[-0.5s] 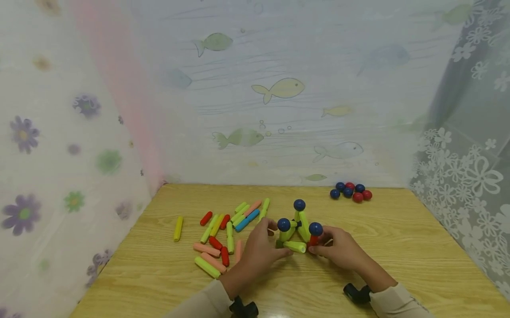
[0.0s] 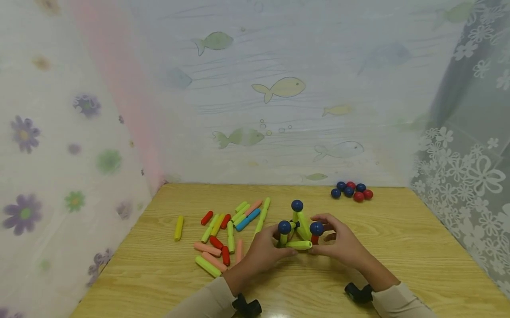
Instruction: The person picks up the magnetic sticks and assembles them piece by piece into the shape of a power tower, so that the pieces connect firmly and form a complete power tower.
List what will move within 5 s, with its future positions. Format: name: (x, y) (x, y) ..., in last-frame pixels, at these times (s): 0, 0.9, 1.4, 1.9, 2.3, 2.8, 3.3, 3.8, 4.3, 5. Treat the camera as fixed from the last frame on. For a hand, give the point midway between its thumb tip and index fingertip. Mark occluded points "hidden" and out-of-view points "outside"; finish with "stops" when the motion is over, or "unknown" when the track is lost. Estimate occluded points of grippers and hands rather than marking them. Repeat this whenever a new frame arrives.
short red stick: (216, 242) (216, 242) (216, 242) (216, 242) (219, 242) (218, 236) (277, 218) (302, 226) (300, 230) (286, 225)
left hand: (292, 240) (286, 242) (249, 226) (214, 238) (215, 239) (215, 234) (272, 219) (298, 228) (295, 229) (284, 218)
right hand: (307, 232) (306, 235) (308, 242) (308, 242) (308, 242) (308, 243) (308, 243) (307, 241) (306, 243) (296, 258)

